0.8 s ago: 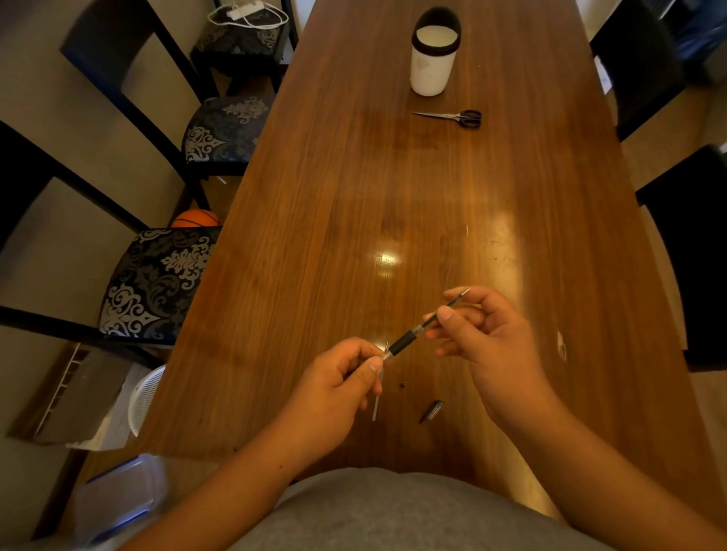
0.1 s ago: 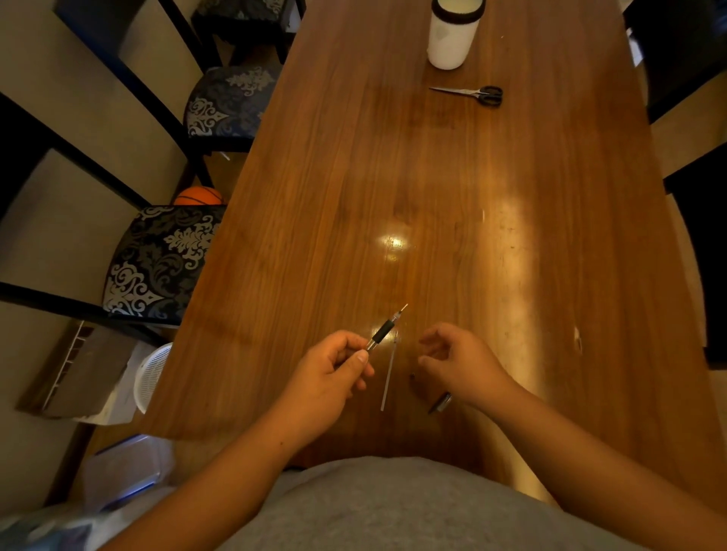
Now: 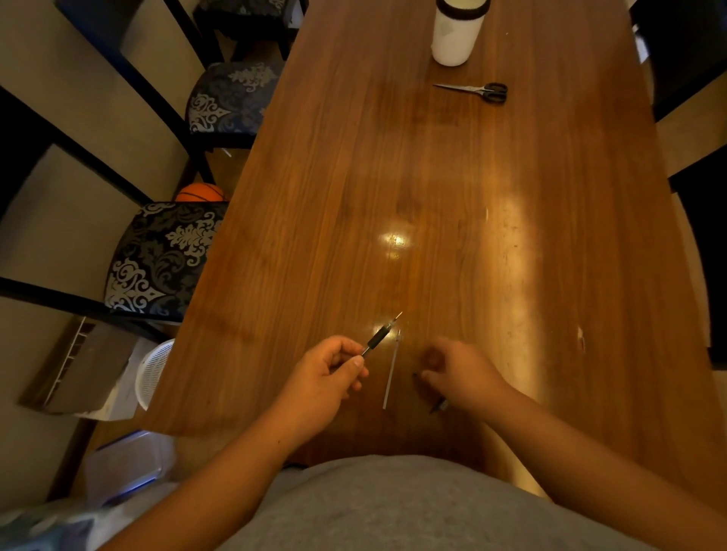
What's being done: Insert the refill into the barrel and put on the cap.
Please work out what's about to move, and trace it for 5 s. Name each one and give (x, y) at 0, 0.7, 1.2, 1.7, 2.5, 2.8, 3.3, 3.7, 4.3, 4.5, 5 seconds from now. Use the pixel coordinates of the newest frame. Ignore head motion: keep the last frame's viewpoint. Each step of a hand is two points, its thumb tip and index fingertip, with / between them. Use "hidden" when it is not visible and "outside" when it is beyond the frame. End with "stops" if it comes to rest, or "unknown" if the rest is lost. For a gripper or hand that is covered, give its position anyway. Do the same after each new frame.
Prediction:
pen barrel with black grip: (367, 349) (355, 369) (388, 364) (394, 364) (402, 355) (403, 356) (405, 356) (407, 359) (408, 359) (405, 355) (384, 374)
small silver pen tip cone: (415, 375) (424, 352) (434, 331) (431, 339) (437, 332) (443, 321) (446, 321) (450, 325) (447, 326) (449, 323) (416, 349)
left hand: (358, 359)/(368, 356) (349, 378)/(356, 375) (380, 372)/(388, 368) (386, 372)/(398, 369) (391, 365)/(400, 361) (389, 362)/(408, 363) (394, 364)/(408, 362) (395, 367)/(410, 368) (399, 370)/(406, 368) (399, 368)/(402, 366) (379, 383)/(383, 380)
right hand: (423, 371)/(423, 353) (416, 357)/(415, 357) (433, 336)/(431, 330) (427, 343)/(423, 339) (434, 325)/(433, 328) (433, 327)/(422, 320) (439, 327)/(427, 322) (441, 332)/(426, 324) (434, 329)/(428, 333) (437, 326)/(431, 328) (441, 367)/(440, 355)

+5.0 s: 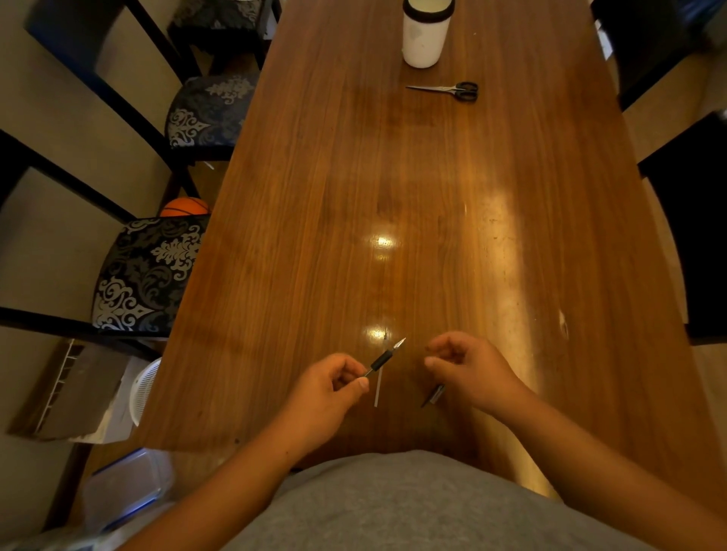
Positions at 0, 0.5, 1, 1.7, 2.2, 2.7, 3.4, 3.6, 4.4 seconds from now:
pen barrel with black grip: (370, 370) (350, 389) (359, 376) (375, 366) (377, 360) (379, 361) (382, 354) (379, 349) (356, 362)
small silver pen tip cone: (399, 343) (374, 364) (386, 351) (403, 344) (407, 334) hidden hidden hidden hidden
pen cap with black clip: (435, 394) (434, 394) (429, 356) (417, 332) (425, 323) (413, 332) (412, 319) (411, 322) (371, 335)
left hand: (365, 380)/(369, 377) (344, 398)/(347, 397) (353, 385)/(356, 383) (368, 377)/(373, 373) (369, 369)/(378, 366) (372, 367)/(381, 365) (376, 361)/(387, 363) (372, 357)/(378, 357) (354, 371)/(345, 376)
right hand: (426, 360)/(424, 349) (436, 400)/(427, 382) (428, 352)/(424, 353) (419, 326)/(412, 331) (427, 316)/(419, 322) (410, 327)/(406, 328) (410, 317)/(405, 318) (411, 319)/(405, 319) (440, 397)/(453, 353)

